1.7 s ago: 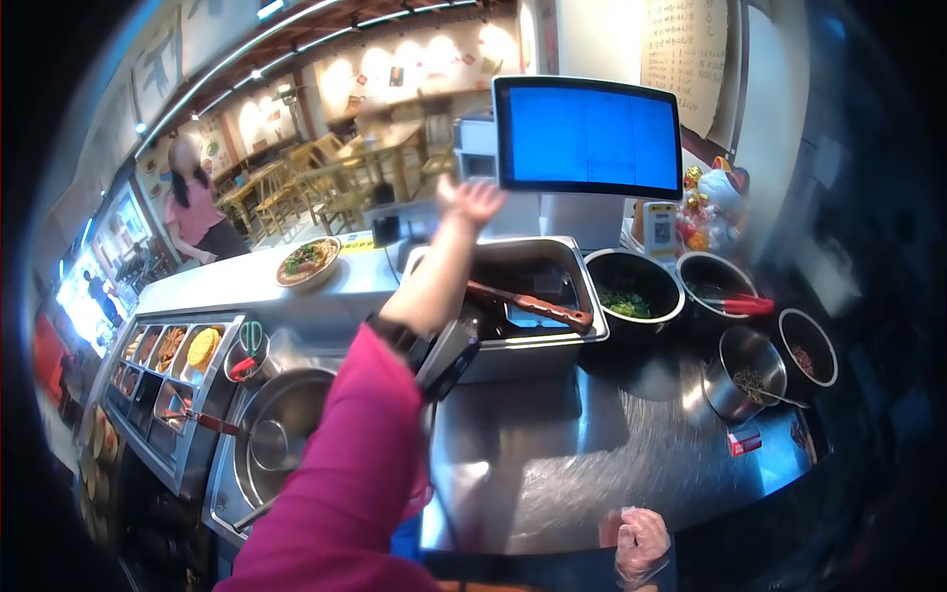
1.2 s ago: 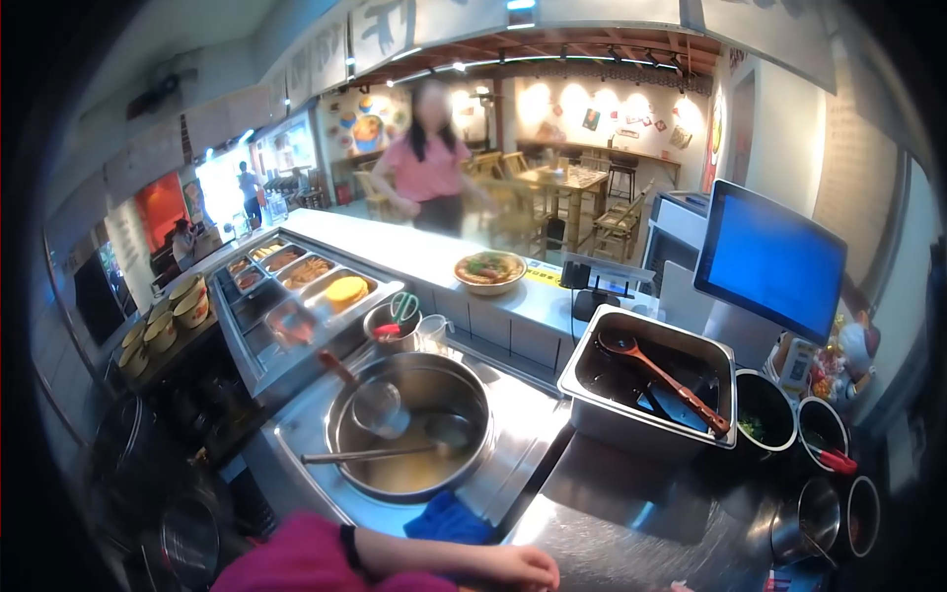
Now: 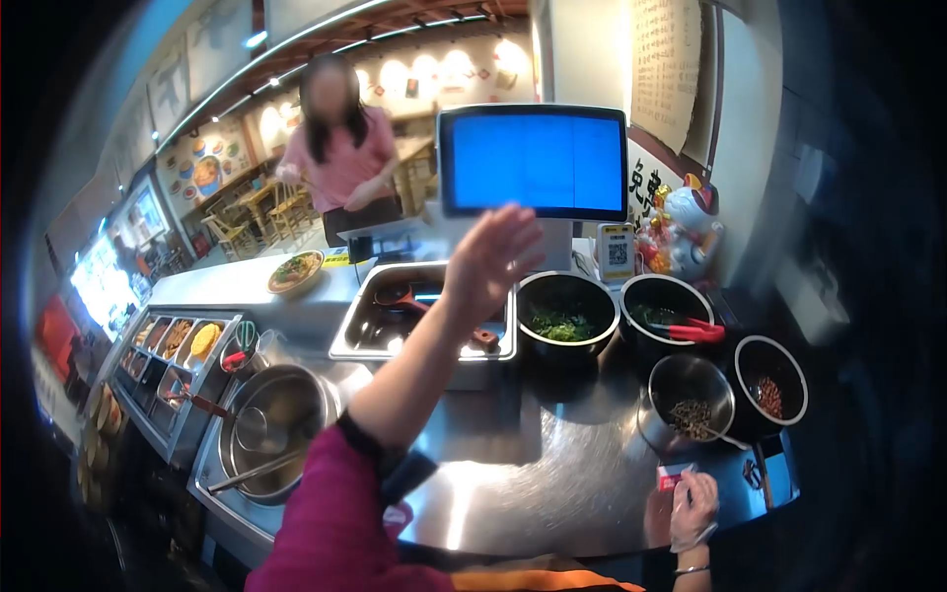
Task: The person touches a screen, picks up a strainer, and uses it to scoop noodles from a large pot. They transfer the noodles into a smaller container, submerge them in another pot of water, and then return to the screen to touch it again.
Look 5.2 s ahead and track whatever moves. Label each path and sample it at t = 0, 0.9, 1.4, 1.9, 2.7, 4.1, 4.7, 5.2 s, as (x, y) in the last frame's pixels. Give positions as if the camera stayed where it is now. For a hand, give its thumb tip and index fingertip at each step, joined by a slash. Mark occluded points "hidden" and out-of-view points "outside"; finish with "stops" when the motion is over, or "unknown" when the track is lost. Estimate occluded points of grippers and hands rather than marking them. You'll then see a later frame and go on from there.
wrapped chopsticks and yellow spoon: hidden hidden hidden hidden hidden hidden (633, 187) (658, 200)
left hand: (489, 220)/(516, 213) (517, 503)/(530, 493) (405, 462)/(409, 448) (441, 455)/(444, 438) (538, 420)/(546, 401) (547, 444)/(546, 437) (550, 442)/(553, 433) (549, 429)/(547, 398)
right hand: (684, 487)/(688, 478) (661, 496)/(665, 482) (666, 486)/(683, 476) (730, 477)/(725, 471) (709, 473)/(711, 463) (622, 180)/(626, 189) (631, 160)/(636, 165) (656, 103)/(643, 96)

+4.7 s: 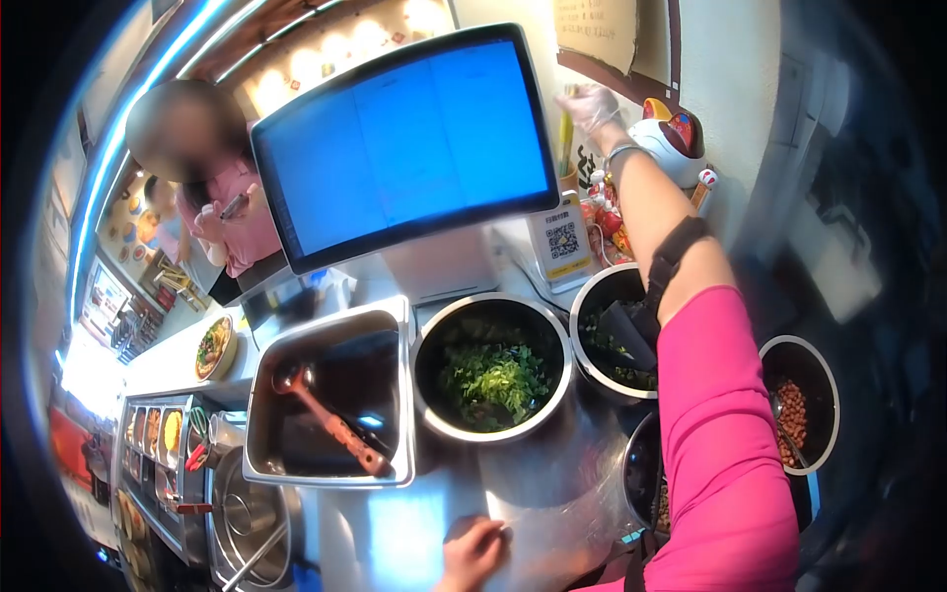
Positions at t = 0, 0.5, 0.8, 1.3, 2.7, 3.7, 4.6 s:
wrapped chopsticks and yellow spoon: (567, 136) (593, 216) (258, 552) (196, 370) (232, 322) hidden hidden
left hand: (500, 536)/(500, 526) (478, 557)/(466, 528) outside/(338, 578) (210, 392)/(218, 390) (225, 323)/(240, 323) (217, 498)/(231, 468) outside
right hand: (554, 97)/(564, 102) outside (173, 510)/(197, 501) outside/(312, 585) outside/(357, 544) outside outside

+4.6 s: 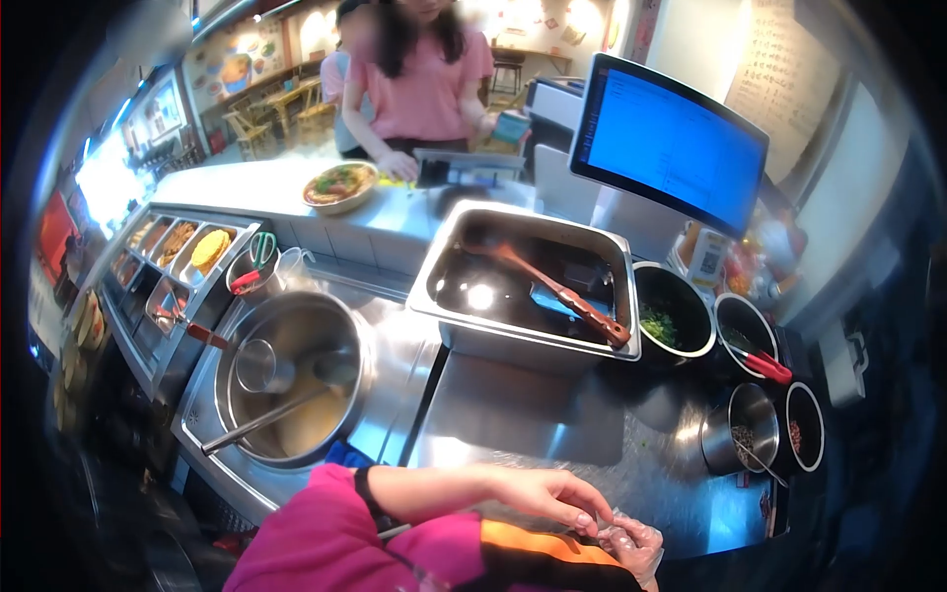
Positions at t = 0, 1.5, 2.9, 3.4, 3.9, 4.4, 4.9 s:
left hand: (587, 524)/(612, 521) (671, 470)/(680, 462) (699, 539)/(718, 533) (751, 534)/(762, 521) (710, 528)/(718, 520) (580, 464)/(584, 458) (594, 476)/(598, 469)
right hand: (619, 534)/(615, 521) (690, 506)/(679, 505) outside (778, 504)/(762, 506) (810, 500)/(811, 494) (790, 538)/(786, 546) (792, 514)/(787, 520)

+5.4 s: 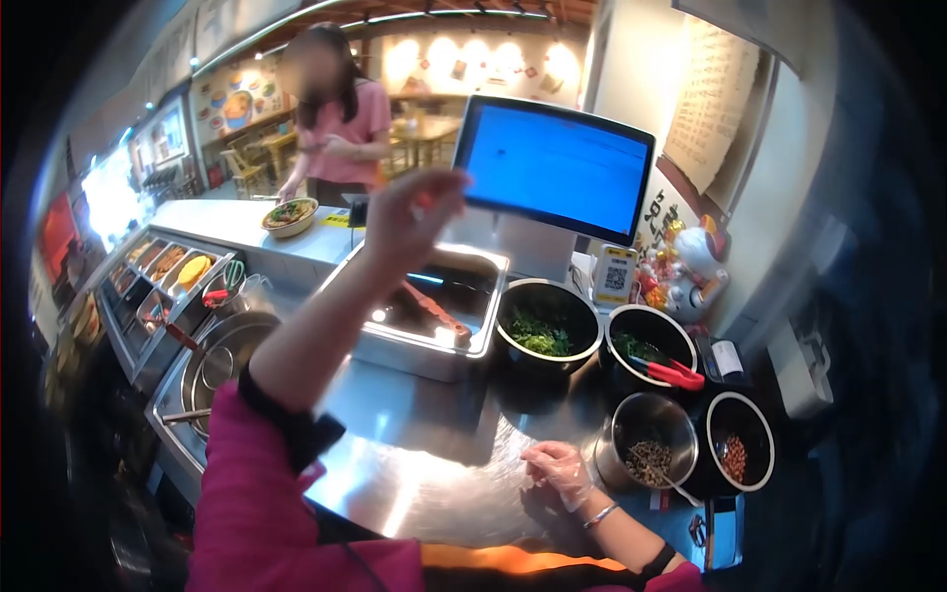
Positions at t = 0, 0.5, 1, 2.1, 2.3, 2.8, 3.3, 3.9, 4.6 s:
left hand: (455, 199)/(468, 192) (536, 178)/(545, 144) (554, 174)/(547, 140) unknown

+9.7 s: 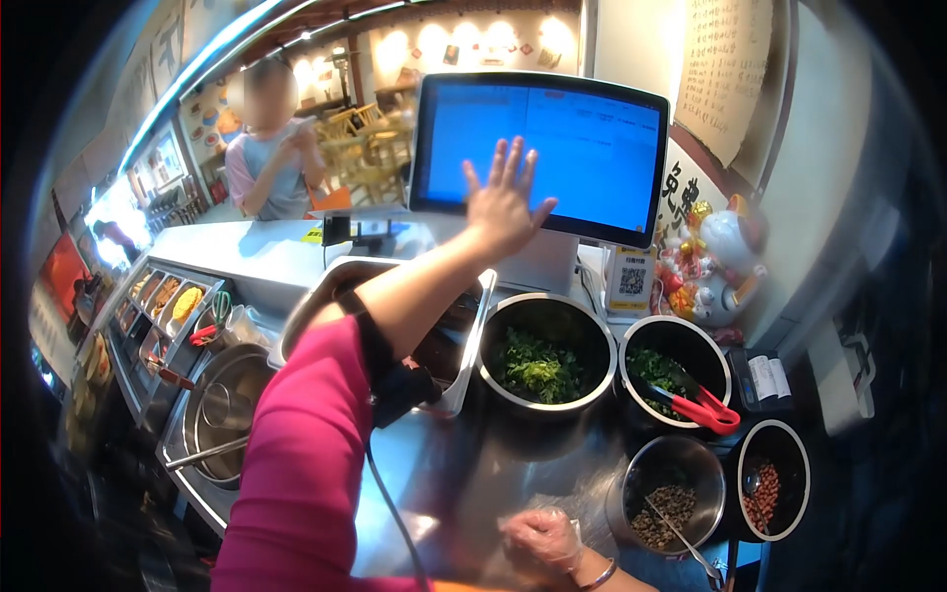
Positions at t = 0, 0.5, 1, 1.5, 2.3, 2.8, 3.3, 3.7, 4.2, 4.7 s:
left hand: (554, 203)/(535, 153) (566, 174)/(533, 127) (572, 184)/(552, 135) (566, 172)/(527, 126) unknown

